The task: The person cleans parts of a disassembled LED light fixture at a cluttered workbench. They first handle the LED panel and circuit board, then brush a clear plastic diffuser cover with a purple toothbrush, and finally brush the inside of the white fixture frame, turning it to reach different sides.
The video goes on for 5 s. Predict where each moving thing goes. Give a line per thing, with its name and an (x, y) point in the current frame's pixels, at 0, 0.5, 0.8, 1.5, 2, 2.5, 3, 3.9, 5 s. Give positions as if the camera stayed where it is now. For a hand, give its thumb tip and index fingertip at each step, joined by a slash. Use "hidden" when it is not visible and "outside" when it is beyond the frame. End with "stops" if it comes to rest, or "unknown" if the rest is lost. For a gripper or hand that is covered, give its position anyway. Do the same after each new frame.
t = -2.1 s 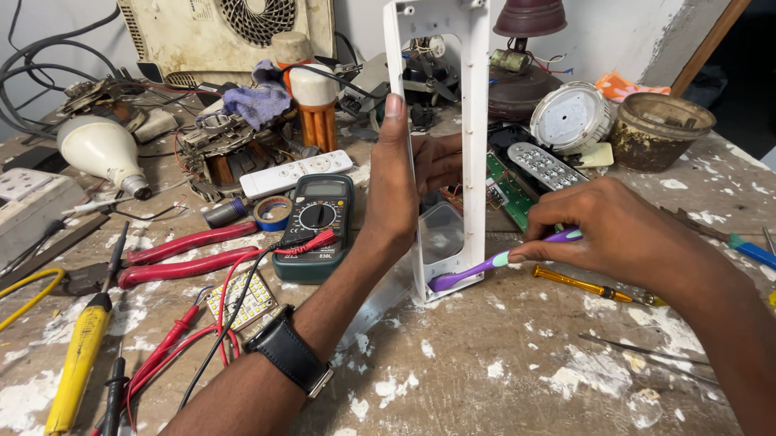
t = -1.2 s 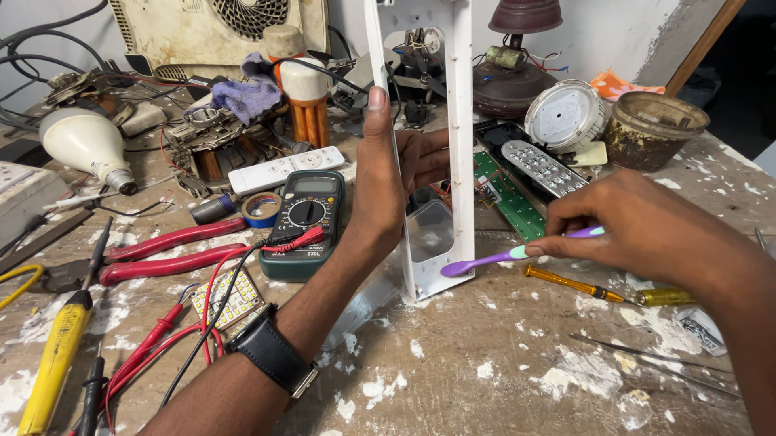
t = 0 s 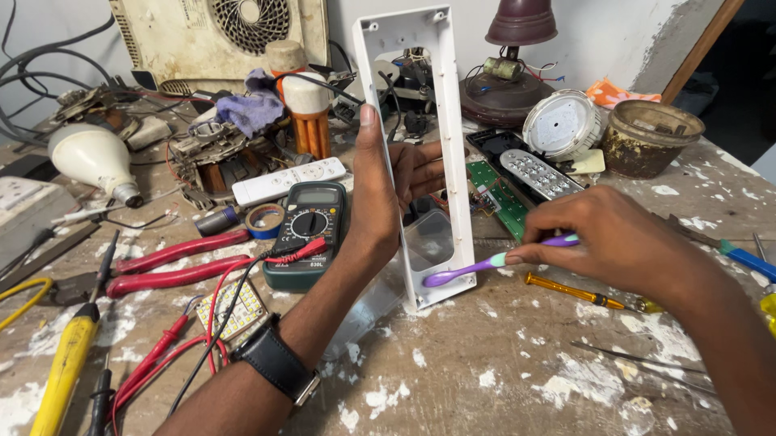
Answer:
purple toothbrush: (502, 259) (516, 250) (487, 257) (490, 256) (514, 247) (507, 241) (508, 243) (520, 210) (519, 203)
left hand: (360, 111)/(424, 175) (359, 110)/(403, 188) (360, 109)/(405, 187) (368, 112)/(449, 155) (361, 114)/(426, 172) (363, 106)/(400, 184) (367, 108)/(436, 164) (362, 116)/(423, 148) (366, 118)/(424, 134)
right hand: (507, 266)/(529, 251) (527, 259)/(545, 239) (494, 265)/(517, 243) (496, 263)/(511, 239) (525, 254)/(544, 225) (524, 251)/(538, 226) (526, 252)/(535, 229) (547, 219)/(542, 186) (541, 198)/(548, 148)

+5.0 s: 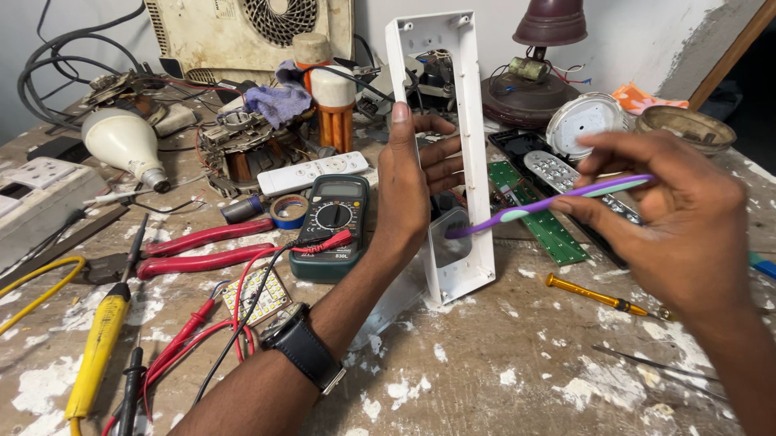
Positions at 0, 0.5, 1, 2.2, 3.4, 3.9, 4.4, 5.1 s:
white plastic fixture frame: (445, 160) (451, 160) (461, 157) (460, 157) (469, 156) (471, 157) (469, 157) (460, 160)
purple toothbrush: (543, 205) (559, 210) (569, 198) (564, 202) (572, 212) (574, 207) (571, 208) (576, 203)
left hand: (393, 114)/(448, 132) (401, 114)/(457, 133) (412, 115)/(469, 131) (412, 114)/(473, 134) (418, 119)/(480, 139) (422, 116)/(482, 139) (419, 117)/(480, 138) (413, 118)/(474, 139)
right hand: (566, 200)/(576, 151) (592, 176)/(584, 148) (612, 153)/(612, 146) (604, 160)/(599, 149) (637, 178)/(652, 157) (630, 167)/(635, 159) (628, 173)/(633, 163) (636, 181)/(642, 178)

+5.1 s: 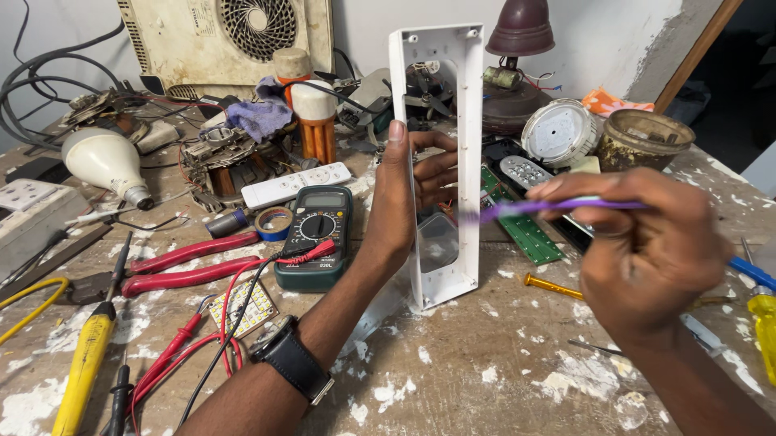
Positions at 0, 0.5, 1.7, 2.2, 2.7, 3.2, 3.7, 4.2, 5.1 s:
white plastic fixture frame: (439, 167) (441, 170) (412, 178) (418, 175) (403, 177) (401, 175) (423, 179) (372, 158) (422, 183)
purple toothbrush: (546, 206) (556, 188) (481, 185) (486, 179) (479, 184) (477, 201) (487, 183) (474, 212) (487, 187)
left hand: (391, 129)/(452, 147) (392, 135)/(452, 152) (360, 137)/(412, 134) (366, 137)/(411, 129) (340, 141)/(398, 135) (338, 138)/(403, 131) (367, 142)/(431, 139) (306, 135)/(369, 120) (358, 144)/(424, 140)
right hand: (599, 183)/(603, 180) (600, 179)/(633, 167) (505, 216)/(528, 249) (511, 212)/(537, 240) (505, 214)/(525, 236) (503, 227)/(528, 250) (510, 214)/(527, 230) (500, 239)/(528, 262) (507, 215)/(529, 225)

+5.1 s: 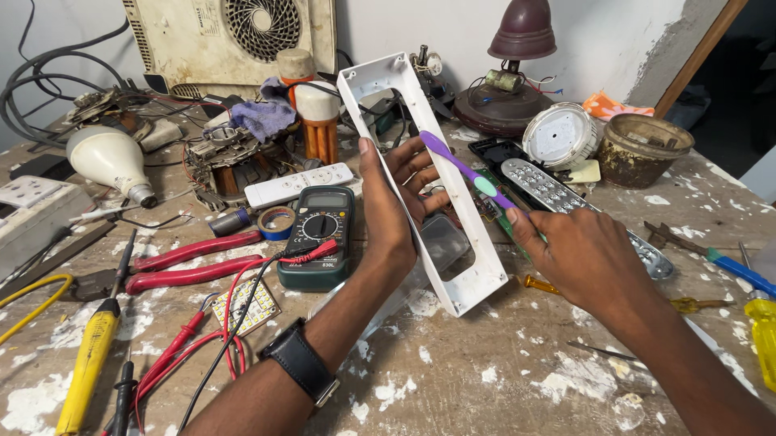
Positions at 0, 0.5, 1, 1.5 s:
white plastic fixture frame: (423, 184) (397, 172) (386, 169) (397, 168)
purple toothbrush: (487, 189) (479, 203) (484, 208) (491, 212)
left hand: (360, 145)/(426, 141) (332, 138)/(399, 131) (316, 136)/(387, 125) (333, 131)/(400, 125)
right hand: (507, 217)/(529, 227) (504, 231)/(524, 246) (517, 233)/(538, 247) (524, 237)/(550, 257)

